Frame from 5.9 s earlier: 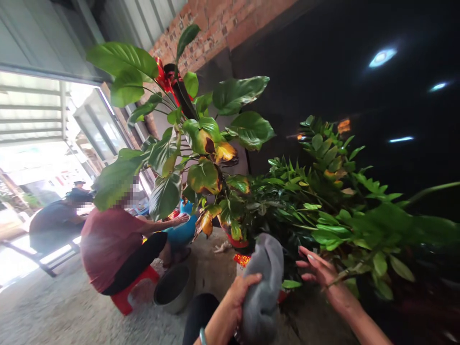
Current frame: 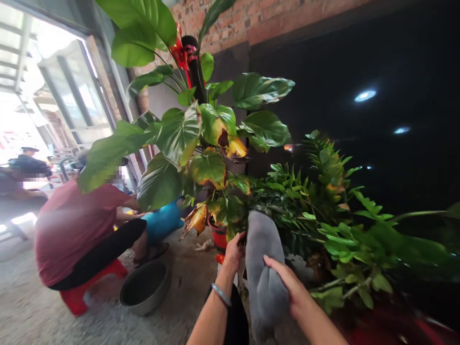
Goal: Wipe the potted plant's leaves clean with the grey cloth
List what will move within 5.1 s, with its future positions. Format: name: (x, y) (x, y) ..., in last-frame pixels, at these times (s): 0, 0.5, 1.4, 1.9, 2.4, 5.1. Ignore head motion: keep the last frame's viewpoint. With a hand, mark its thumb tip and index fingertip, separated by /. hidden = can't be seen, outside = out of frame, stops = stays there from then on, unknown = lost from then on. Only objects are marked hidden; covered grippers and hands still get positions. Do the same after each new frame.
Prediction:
grey cloth: (266, 273) (264, 294) (281, 252) (291, 240) (289, 253) (288, 252)
right hand: (260, 259)/(258, 265) (257, 271)/(256, 277) (282, 246)/(274, 251) (287, 244)/(285, 252) (286, 246)/(283, 251) (288, 249)/(283, 252)

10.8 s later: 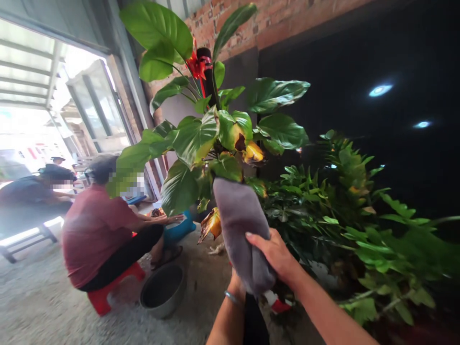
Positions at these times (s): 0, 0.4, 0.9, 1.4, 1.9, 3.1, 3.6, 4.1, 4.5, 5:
grey cloth: (243, 233) (264, 292) (292, 301) (308, 302) (300, 286) (270, 299) (287, 302) (294, 304) (306, 313) (307, 307)
right hand: (246, 235)/(245, 241) (258, 276)/(258, 281) (284, 280)/(280, 292) (309, 273)/(301, 278) (306, 268)/(302, 274) (279, 282)/(272, 280) (289, 289)/(282, 289) (300, 300)/(292, 302) (308, 317)/(300, 314) (310, 306)/(305, 310)

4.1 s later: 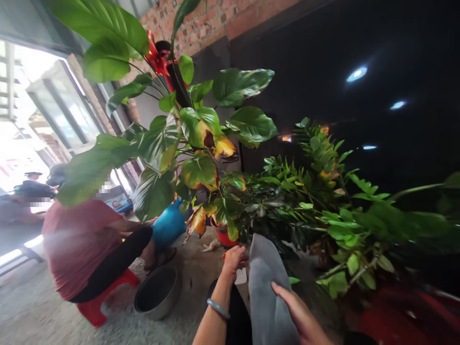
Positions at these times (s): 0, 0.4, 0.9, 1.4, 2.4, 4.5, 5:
grey cloth: (270, 289) (280, 297) (279, 291) (277, 294) hidden (274, 271) (277, 262)
left hand: (248, 243)/(245, 248) (260, 277)/(256, 266) (276, 304)/(269, 275) (279, 297)/(268, 272) unknown
right hand: (274, 285)/(269, 288) (279, 300)/(276, 298) (281, 290)/(280, 293) (285, 278)/(282, 286) (298, 232)/(298, 223) (301, 255)/(306, 254) (302, 258)/(303, 251)

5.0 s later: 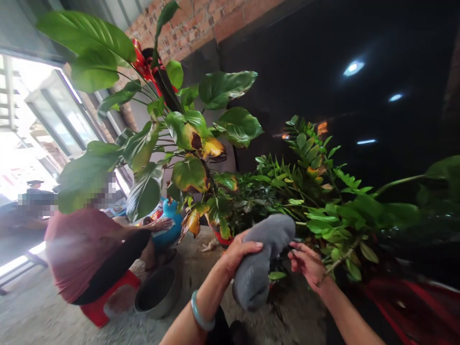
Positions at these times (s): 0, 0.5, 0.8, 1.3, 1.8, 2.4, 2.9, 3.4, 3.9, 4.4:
grey cloth: (262, 257) (266, 259) (256, 253) (232, 250) (232, 241) (243, 265) (242, 270) (249, 258) (255, 244) (254, 251)
left hand: (262, 246)/(264, 236) (269, 250)/(268, 237) (263, 242)/(259, 233) (233, 234)/(231, 232) (233, 227)/(230, 226) (241, 244)/(243, 246) (242, 247)/(242, 250) (254, 249)/(250, 241) (262, 232)/(257, 225) (262, 238)/(258, 231)

